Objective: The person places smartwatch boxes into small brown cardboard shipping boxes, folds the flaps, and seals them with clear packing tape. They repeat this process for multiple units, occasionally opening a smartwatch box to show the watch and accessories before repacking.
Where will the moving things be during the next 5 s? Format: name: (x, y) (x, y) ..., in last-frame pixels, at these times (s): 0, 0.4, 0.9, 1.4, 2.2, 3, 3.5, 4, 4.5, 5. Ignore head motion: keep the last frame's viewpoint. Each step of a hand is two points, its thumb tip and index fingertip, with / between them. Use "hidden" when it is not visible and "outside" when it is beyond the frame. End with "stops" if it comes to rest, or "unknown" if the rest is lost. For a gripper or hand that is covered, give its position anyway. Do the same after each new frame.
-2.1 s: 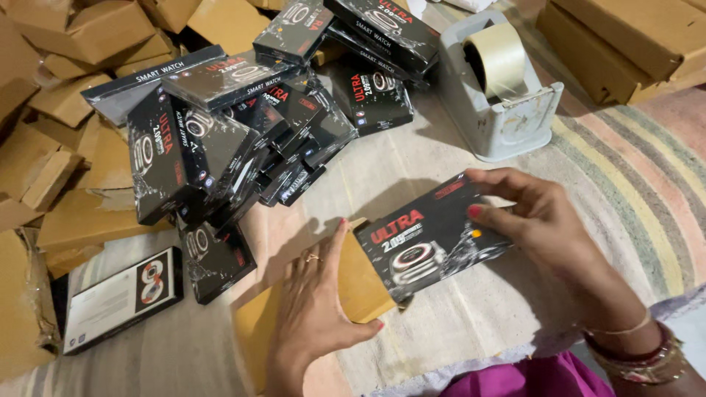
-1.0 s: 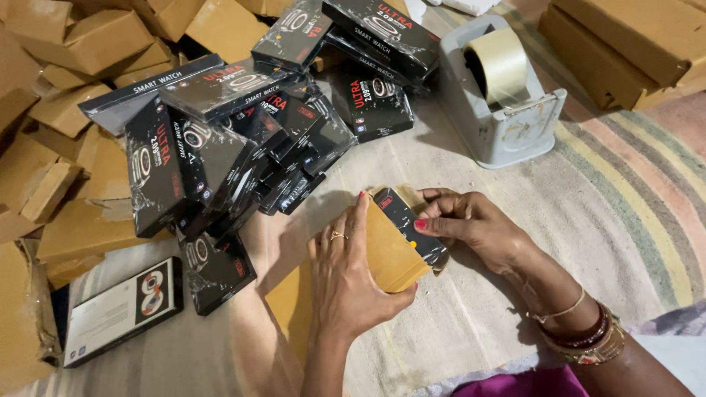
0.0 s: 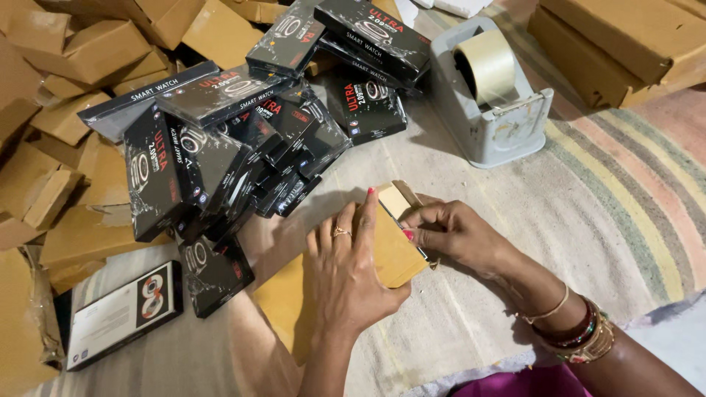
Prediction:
brown cardboard shipping box: (336, 270) (340, 270) (341, 277) (335, 281) (339, 286) (335, 288) (339, 287) (338, 288) (333, 281) (358, 276)
left hand: (403, 278)/(370, 188) (412, 275)/(349, 187) (424, 272)/(371, 181) (420, 258)/(383, 211) (406, 299)/(363, 206) (401, 295)/(376, 214) (408, 292)/(361, 201) (410, 288)/(362, 207) (409, 279)/(375, 210) (396, 226)/(360, 192)
right hand: (408, 237)/(400, 241) (406, 230)/(390, 214) (434, 244)/(415, 191) (418, 244)/(407, 206) (405, 248)/(401, 231) (398, 243)/(393, 226) (399, 237)/(392, 206) (381, 224)/(380, 218) (395, 229)/(386, 196) (493, 109)/(531, 82)

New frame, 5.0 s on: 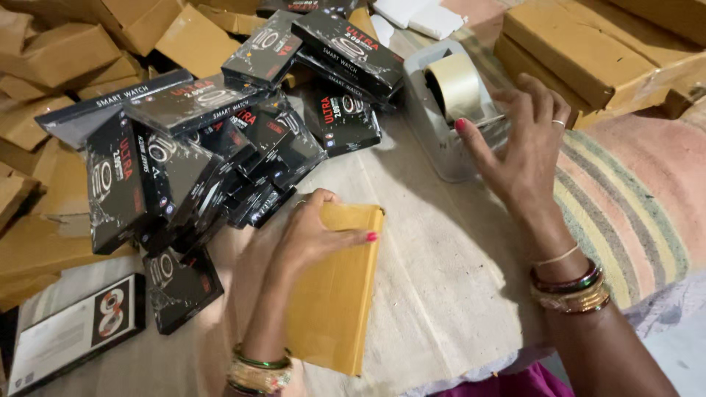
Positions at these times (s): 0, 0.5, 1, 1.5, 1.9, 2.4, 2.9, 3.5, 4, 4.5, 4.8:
brown cardboard shipping box: (333, 287) (342, 294) (340, 292) (335, 283) (329, 260) (333, 270) (327, 268) (319, 275) (323, 238) (337, 232) (333, 241)
strip of clear tape: hidden (473, 124) (483, 131) (500, 148) (469, 171) (342, 207) (337, 199) hidden hidden hidden hidden
left hand: (371, 236)/(336, 202) (345, 233)/(326, 213) (339, 223)/(322, 211) (329, 226)/(313, 203) (326, 215)/(294, 189) (339, 222)/(317, 193) (323, 204)/(299, 199) (293, 216)/(280, 198) (337, 262)/(302, 232) (275, 234)/(259, 214) (256, 240)/(269, 214)
right hand: (462, 124)/(497, 100) (481, 107)/(497, 131) (507, 126)/(505, 137) (513, 152)/(514, 148) (487, 181)/(486, 167) (366, 219)/(366, 204) (351, 194)/(383, 83) (326, 224)/(286, 201) (362, 162)/(339, 158) (383, 153)/(375, 153) (357, 191)/(357, 161)

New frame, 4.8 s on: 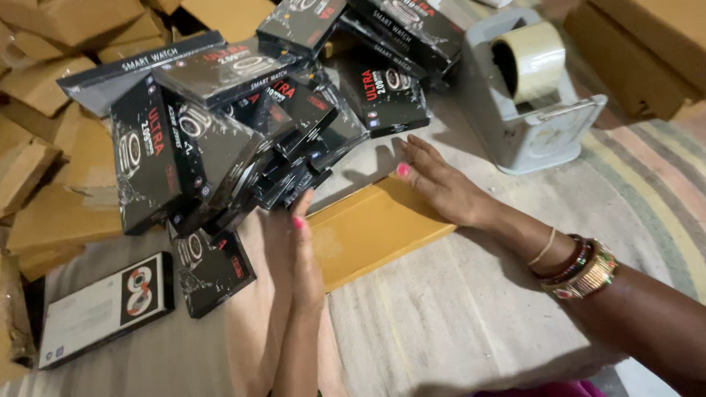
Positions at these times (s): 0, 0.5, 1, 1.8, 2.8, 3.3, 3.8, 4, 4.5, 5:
brown cardboard shipping box: (375, 228) (382, 225) (396, 218) (402, 224) (409, 207) outside (624, 1) stops
black smartwatch box lid: (298, 106) (298, 106) (298, 106) (298, 106) (298, 106) (298, 106) (298, 106) (298, 106) (304, 110) (349, 103)
left hand: (296, 222)/(307, 194) (341, 223)/(328, 196) (330, 213)/(317, 188) (310, 236)/(309, 210) (362, 239)/(346, 214) (347, 243)/(330, 224) (355, 242)/(340, 226) (356, 241)/(346, 227) (363, 239)/(360, 229) (367, 238)/(365, 229)
right hand: (404, 175)/(404, 142) (386, 197)/(394, 149) (353, 222)/(359, 171) (453, 164)/(448, 147) (439, 163)/(440, 128) outside (675, 37)/outside (451, 70)/(467, 53) (320, 133)/(333, 107) (402, 73)/(388, 78)

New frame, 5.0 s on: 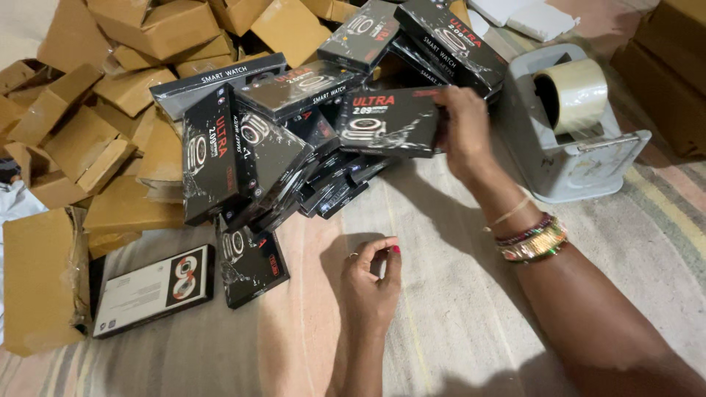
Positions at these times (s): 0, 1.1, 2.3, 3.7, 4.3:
black smartwatch box lid: (388, 121) (417, 221) (419, 160) (444, 148) (444, 148)
white smartwatch box tray: hidden (414, 237) (408, 240) (379, 229) (384, 226)
long black ribbed watch strap: hidden hidden (396, 241) (458, 192) (361, 229)
black watch strap with buckle: hidden hidden (373, 218) (418, 204) hidden
smartwatch body: hidden hidden (459, 256) (439, 266) (439, 266)
left hand: (394, 251)/(393, 242) (375, 243)/(349, 214) (354, 222)/(371, 197) (342, 184)/(388, 172) (331, 173)/(365, 167)
right hand: (441, 97)/(427, 100) (429, 254)/(410, 203) (429, 175)/(429, 131) (458, 178)/(470, 161) (382, 219)/(376, 210)

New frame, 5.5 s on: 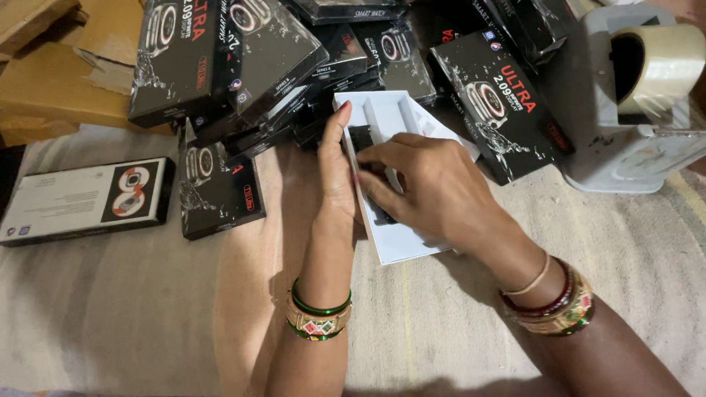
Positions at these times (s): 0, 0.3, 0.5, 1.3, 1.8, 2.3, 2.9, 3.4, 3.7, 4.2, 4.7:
white smartwatch box tray: (392, 176) (396, 177) (393, 176) (362, 179) (369, 182) (368, 181) (407, 194) (407, 193) (412, 195) (412, 193) (407, 182)
long black ribbed watch strap: (367, 165) (372, 174) (368, 172) (341, 176) (346, 179) (347, 178) (381, 189) (382, 188) (387, 192) (388, 189) (384, 182)
black watch strap with buckle: (375, 176) (369, 163) (364, 161) (336, 164) (341, 167) (341, 166) (379, 176) (380, 174) (384, 178) (384, 176) (378, 170)
white charging cable: hidden hidden hidden (425, 170) (372, 148) (383, 159) (423, 179) (427, 173) (433, 175) (431, 174) (417, 154)
smartwatch body: (467, 233) (467, 233) (467, 233) (467, 233) (467, 233) (451, 231) (473, 137) (541, 106) (525, 111) (485, 141) (450, 221)
left hand: (342, 104)/(375, 105) (344, 102)/(372, 110) (341, 101)/(368, 112) (307, 112)/(361, 111) (312, 113)/(343, 105) (313, 110)/(368, 112) (363, 111)/(393, 115) (367, 118)/(388, 121) (371, 122)/(399, 132) (369, 120)/(392, 125) (355, 122)/(380, 124)
right hand: (365, 178)/(367, 160) (395, 211)/(371, 162) (388, 193)/(378, 153) (436, 192)/(438, 162) (390, 157)/(384, 140) (455, 259)/(454, 220) (495, 105)/(454, 83) (590, 29)/(507, 70) (569, 30)/(487, 77) (462, 105)/(463, 112) (443, 211)/(434, 196)

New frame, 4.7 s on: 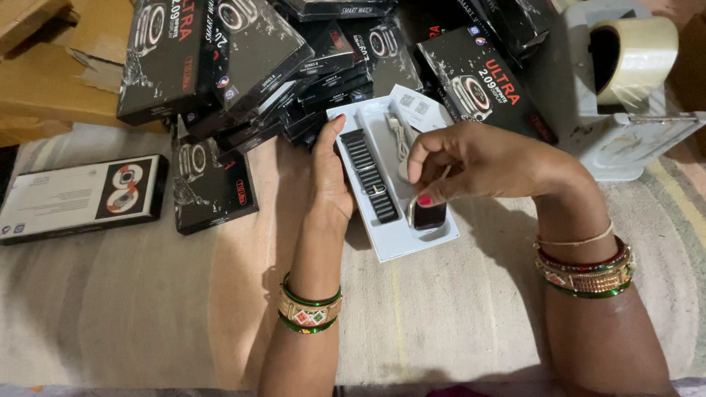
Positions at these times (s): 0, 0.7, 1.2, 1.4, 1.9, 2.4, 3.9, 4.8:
black smartwatch box lid: (485, 88) (485, 88) (485, 88) (485, 88) (485, 88) (485, 88) (384, 203) (402, 214)
white charging cable: (400, 149) (412, 172) (403, 174) (402, 175) (401, 174) hidden hidden hidden
smartwatch body: (428, 212) (423, 235) (417, 234) (413, 235) (413, 232) (414, 227) hidden hidden
white paper leaflet: (419, 109) (419, 109) (417, 118) (424, 128) (422, 118) (386, 160) hidden hidden
left hand: (339, 118)/(364, 119) (347, 118)/(369, 121) (334, 120)/(353, 119) (334, 120)/(351, 118) (328, 118)/(346, 116) (334, 117)/(341, 110) (338, 117)/(338, 112) (369, 131)/(368, 126)
right hand: (422, 202)/(414, 188) (424, 165)/(424, 138) (432, 133)/(433, 108) (443, 108)/(440, 98) (435, 133)/(438, 126) (392, 164)/(405, 146) (370, 264)/(400, 184) (386, 273)/(416, 214)

